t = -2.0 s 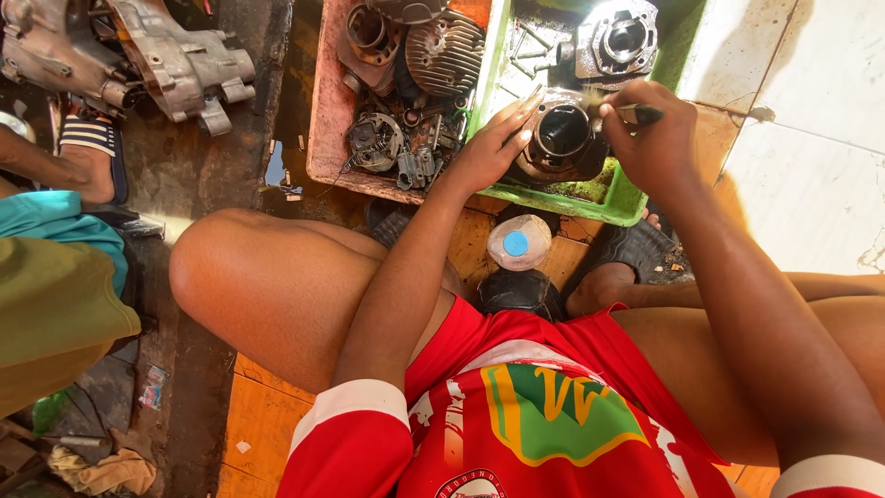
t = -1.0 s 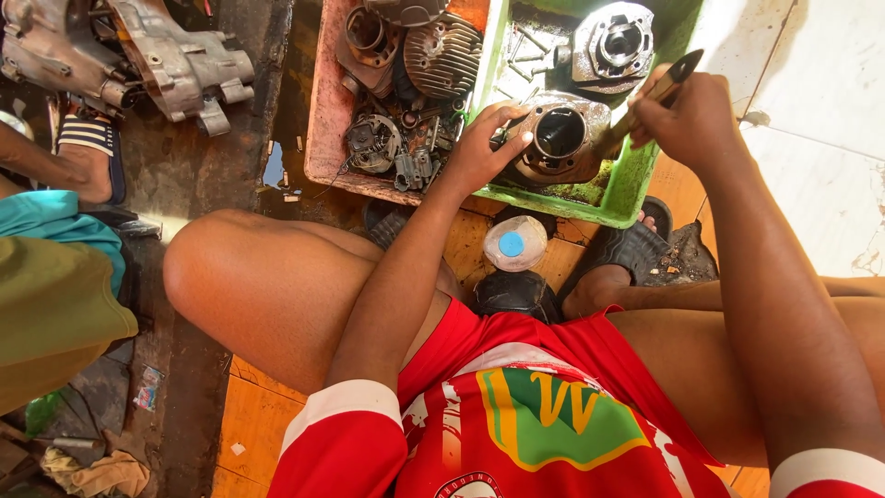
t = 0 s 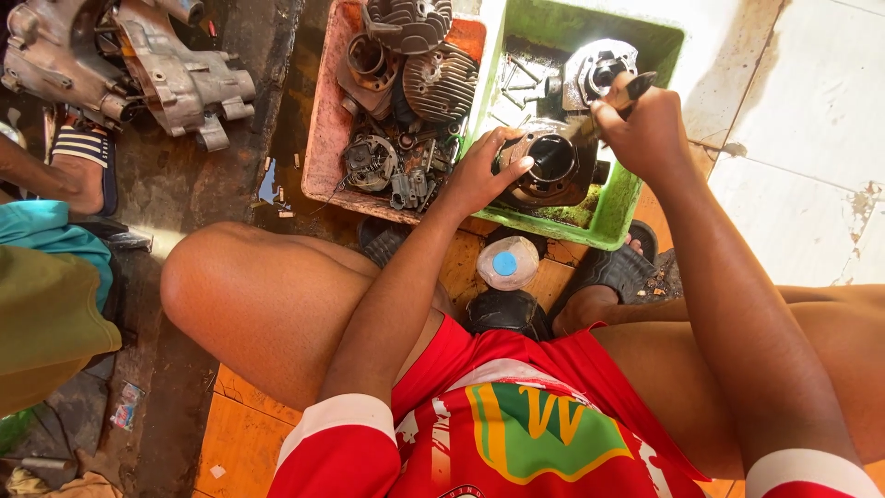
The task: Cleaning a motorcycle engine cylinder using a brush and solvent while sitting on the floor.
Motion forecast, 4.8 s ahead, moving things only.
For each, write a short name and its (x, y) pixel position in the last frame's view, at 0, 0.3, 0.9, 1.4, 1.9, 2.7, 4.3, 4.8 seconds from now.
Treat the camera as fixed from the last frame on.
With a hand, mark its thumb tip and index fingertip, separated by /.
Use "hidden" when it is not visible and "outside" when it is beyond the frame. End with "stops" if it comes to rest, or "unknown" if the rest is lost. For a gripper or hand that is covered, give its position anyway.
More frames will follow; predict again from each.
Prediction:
dark finned engine cylinder: (549, 163) (548, 163) (545, 163) (545, 163) (545, 163) (546, 163) (539, 189) (537, 183)
wooden paintbrush with black-tipped handle: (614, 105) (627, 111) (626, 117) (622, 115) (615, 127) (619, 123) (568, 146) (575, 146)
left hand: (524, 164)/(518, 137) (522, 161)/(516, 136) (520, 161)/(513, 136) (521, 160)/(515, 136) (520, 158)/(515, 135) (522, 157)/(514, 136) (523, 169)/(514, 159) (521, 165)/(514, 150)
right hand: (600, 103)/(602, 111) (620, 111)/(613, 120) (606, 119)/(614, 126) (605, 114)/(609, 117) (604, 131)/(608, 144) (609, 126)/(611, 142) (570, 140)/(569, 144) unknown

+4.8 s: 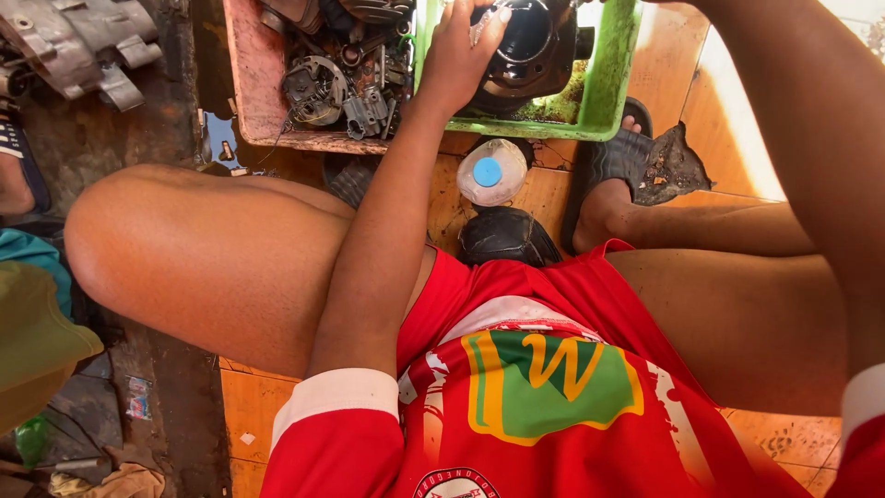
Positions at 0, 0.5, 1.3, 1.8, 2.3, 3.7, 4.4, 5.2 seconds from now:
dark finned engine cylinder: (523, 47) (558, 25) (542, 34) (548, 31) (537, 32) (538, 33) (533, 31) (528, 27)
wooden paintbrush with black-tipped handle: outside outside (634, 5) (619, 15) outside outside (617, 14) outside
left hand: (501, 24)/(489, 6) (540, 21)/(523, 11) (552, 108)/(550, 104) (520, 54)/outside (494, 57)/outside (482, 81)/(486, 50) (477, 109)/(494, 62) (501, 78)/outside

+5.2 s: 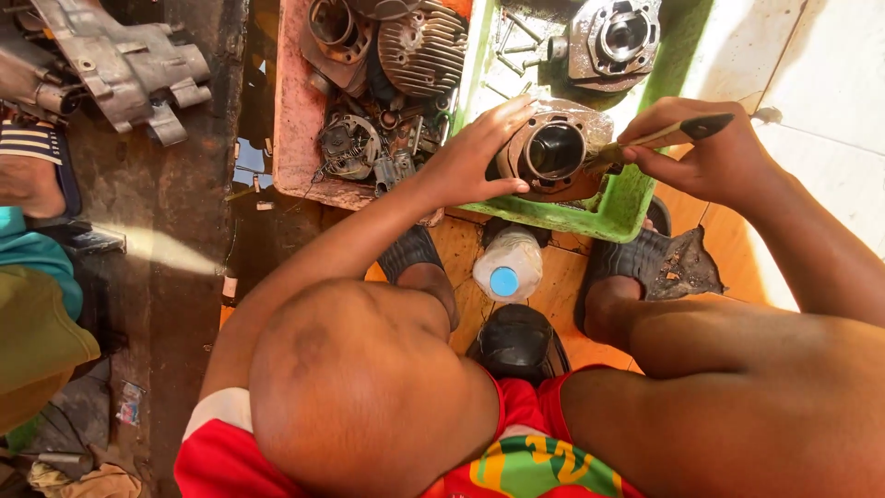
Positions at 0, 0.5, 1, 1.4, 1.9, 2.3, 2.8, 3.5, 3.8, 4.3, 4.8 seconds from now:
dark finned engine cylinder: (556, 151) (561, 144) (558, 143) (562, 144) (565, 142) (564, 137) (560, 141) (562, 140) (566, 139) (556, 133) (547, 139)
wooden paintbrush with black-tipped handle: (657, 140) (666, 118) (663, 115) (670, 96) (671, 112) (676, 95) (675, 111) (647, 105) (653, 94) (660, 142) (654, 131)
left hand: (525, 188)/(531, 115) (496, 162)/(511, 107) (506, 156)/(526, 104) (512, 157)/(514, 122) (513, 151)/(515, 112) (514, 144)/(513, 105) (509, 144)/(509, 107) (513, 146)/(511, 109) (514, 147)/(512, 113) (524, 174)/(517, 104) (519, 182)/(511, 110)
right hand: (627, 159)/(627, 140) (641, 127)/(648, 114) (640, 132)/(641, 119) (643, 115)/(643, 101) (642, 128)/(642, 116) (643, 118)/(646, 104) (644, 128)/(648, 114) (619, 126)/(618, 106) (620, 120)/(620, 98) (620, 156)/(616, 139) (605, 147)/(605, 132)

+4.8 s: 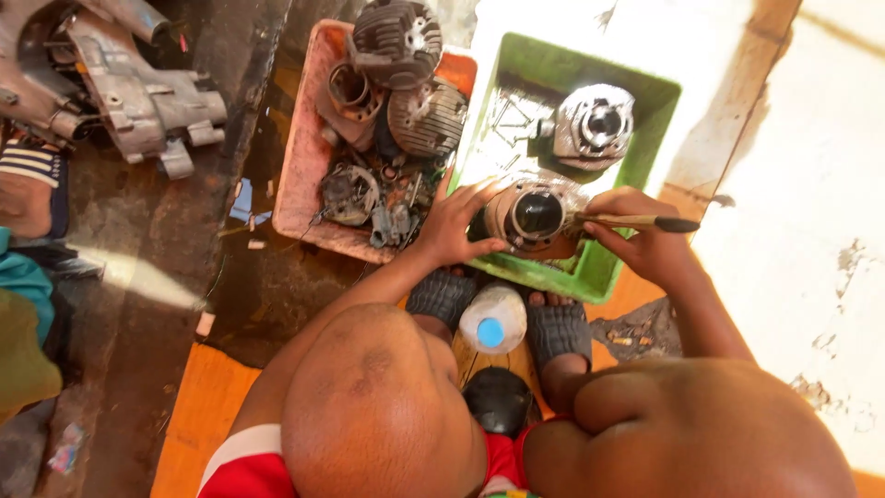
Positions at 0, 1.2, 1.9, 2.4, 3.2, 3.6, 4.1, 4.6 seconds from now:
wooden paintbrush with black-tipped handle: (631, 223) (640, 199) (662, 206) (646, 206) (658, 228) (669, 226) (664, 230) (664, 247)
right hand: (587, 232)/(588, 219) (595, 202)/(601, 194) (609, 214)/(612, 203) (601, 214)/(602, 208) (608, 228)/(612, 221) (621, 225)/(625, 219) (616, 227)/(622, 220) (607, 234)/(612, 230)

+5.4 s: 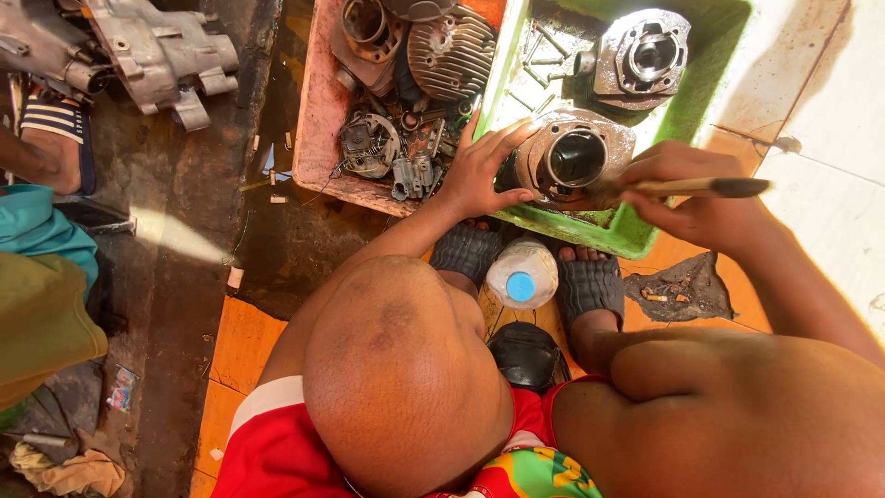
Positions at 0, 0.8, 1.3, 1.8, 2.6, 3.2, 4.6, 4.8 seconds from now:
dark finned engine cylinder: (573, 160) (559, 173) (559, 171) (562, 169) (569, 161) (579, 158) (563, 132) (582, 151)
wooden paintbrush with black-tipped handle: (678, 188) (548, 159) (532, 129) (525, 111) (632, 99) (704, 132) (651, 128) (666, 147)
left hand: (536, 195)/(530, 125) (539, 208)/(530, 123) (532, 202)/(521, 126) (531, 202)/(522, 127) (526, 205)/(518, 124) (572, 160)/(526, 121) (515, 155)/(514, 138) (533, 166)/(536, 142)
right hand: (629, 202)/(621, 182) (530, 178)/(542, 156) (532, 150)/(525, 134) (529, 142)/(548, 123) (616, 114)/(623, 99) (674, 133)/(665, 133) (633, 143)/(622, 139) (655, 140)/(654, 154)

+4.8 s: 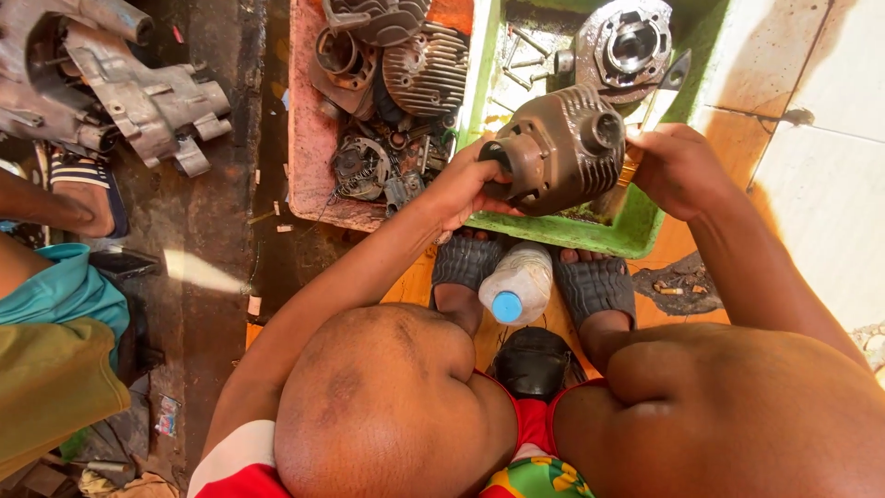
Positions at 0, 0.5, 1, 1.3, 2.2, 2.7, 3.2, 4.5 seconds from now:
dark finned engine cylinder: (556, 149) (560, 160) (541, 164) (539, 171) (524, 150) (531, 157) (527, 150) (524, 151)
wooden paintbrush with black-tipped handle: (642, 136) (633, 152) (620, 158) (621, 166) (706, 130) (658, 154) (650, 157) (653, 141)
left hand: (507, 172)/(510, 146) (516, 158)/(516, 144) (486, 141)/(495, 138) (483, 138)/(494, 139) (482, 152)/(472, 114) (514, 198)/(505, 119) (522, 190)/(503, 110) (517, 193)/(498, 118)
right hand: (628, 130)/(630, 145) (627, 149)/(634, 172) (607, 153)/(620, 181) (608, 159)/(615, 189) (674, 129)/(643, 127) (586, 173)/(586, 155) (570, 166)/(571, 148) (580, 161)/(577, 152)

